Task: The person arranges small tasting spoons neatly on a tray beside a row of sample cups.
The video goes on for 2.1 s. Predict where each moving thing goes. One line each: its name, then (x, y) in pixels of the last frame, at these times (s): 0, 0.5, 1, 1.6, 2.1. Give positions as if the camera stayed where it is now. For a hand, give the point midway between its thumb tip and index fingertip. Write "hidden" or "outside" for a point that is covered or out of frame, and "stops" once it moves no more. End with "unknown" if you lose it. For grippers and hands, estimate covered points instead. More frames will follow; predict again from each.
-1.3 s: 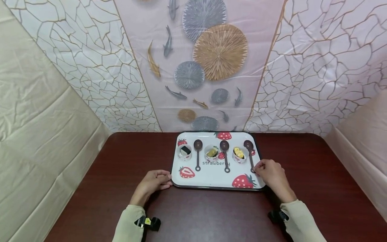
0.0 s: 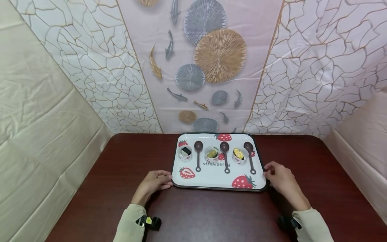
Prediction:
right hand: (268, 170) (270, 175) (269, 176) (268, 179) (265, 179)

